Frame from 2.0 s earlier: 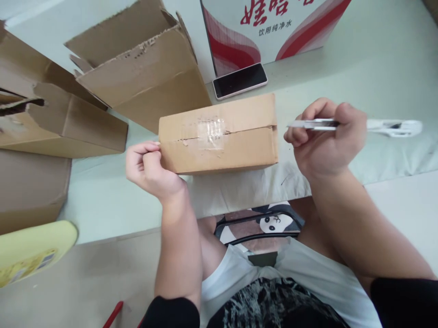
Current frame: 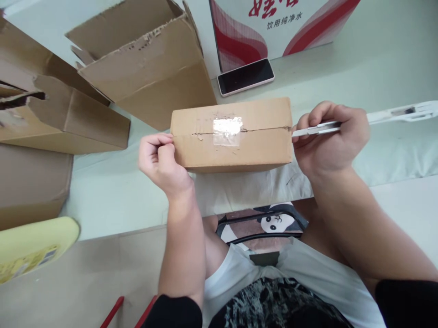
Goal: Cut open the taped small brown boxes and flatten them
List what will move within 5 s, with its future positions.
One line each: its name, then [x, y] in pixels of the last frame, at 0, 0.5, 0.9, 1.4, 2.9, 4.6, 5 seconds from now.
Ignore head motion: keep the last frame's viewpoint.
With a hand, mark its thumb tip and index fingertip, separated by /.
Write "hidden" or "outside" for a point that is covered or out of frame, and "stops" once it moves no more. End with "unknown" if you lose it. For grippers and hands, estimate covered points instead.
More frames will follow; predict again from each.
small taped brown cardboard box: [232, 135] [233, 135] [233, 135] [233, 135] [234, 141] [257, 172] [260, 159]
white utility knife: [366, 120] [368, 120] [367, 121] [342, 129] [366, 122] hidden [355, 128]
left hand: [169, 146]/[169, 150] [170, 148]/[173, 146] [170, 147]/[172, 148] [169, 147]/[170, 148] [170, 146]/[170, 149] [181, 148]/[176, 152] [198, 144]/[199, 145]
right hand: [338, 100]/[316, 127] [330, 108]/[322, 129] [328, 107]/[322, 129] [315, 118]/[308, 132] [320, 111]/[318, 132] unknown

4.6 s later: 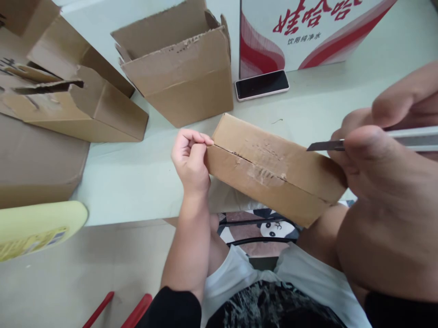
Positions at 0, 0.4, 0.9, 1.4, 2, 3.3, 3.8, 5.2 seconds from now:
small taped brown cardboard box: [272, 170] [276, 158] [276, 158] [272, 160] stops
white utility knife: [404, 140] [376, 131] [384, 114] [359, 128] [343, 132] [342, 138] stops
left hand: [203, 142]/[199, 145] [218, 140]/[220, 141] [215, 140]/[220, 141] [217, 144]/[211, 144] [215, 145]/[208, 150] [216, 146]/[210, 155] stops
right hand: [356, 118]/[378, 131] [286, 141]/[318, 143] [335, 103]/[315, 117] [284, 134]/[299, 139] [277, 141]/[284, 149] [274, 147]/[283, 152] stops

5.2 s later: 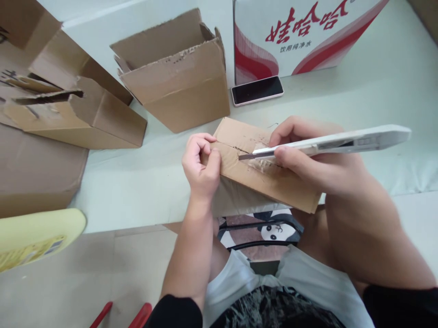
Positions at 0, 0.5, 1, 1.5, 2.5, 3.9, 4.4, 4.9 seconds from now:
white utility knife: [330, 144] [330, 144] [331, 144] [331, 143] [333, 148] [331, 151] [327, 151] [324, 152]

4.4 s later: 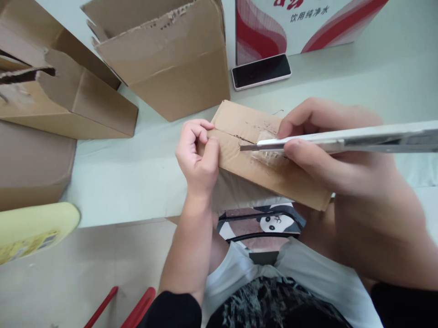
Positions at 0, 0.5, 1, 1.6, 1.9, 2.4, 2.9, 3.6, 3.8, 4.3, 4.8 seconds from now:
white utility knife: [356, 139] [351, 141] [348, 141] [347, 142] [345, 141] [336, 141] [342, 141] [342, 141] [341, 141] [332, 141] [330, 142]
left hand: [212, 137]/[204, 150] [214, 134]/[204, 148] [214, 134]/[204, 148] [215, 131]/[203, 147] [216, 130]/[203, 147] [216, 128]/[203, 146] [215, 131]/[203, 148] [215, 132]/[203, 147] [215, 131]/[204, 147] [214, 135]/[206, 147] [217, 128]/[200, 146]

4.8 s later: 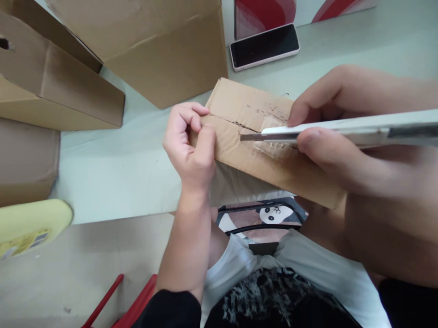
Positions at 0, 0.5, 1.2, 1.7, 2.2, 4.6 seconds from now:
white utility knife: [366, 130] [369, 130] [365, 130] [348, 132] [358, 132] [340, 134]

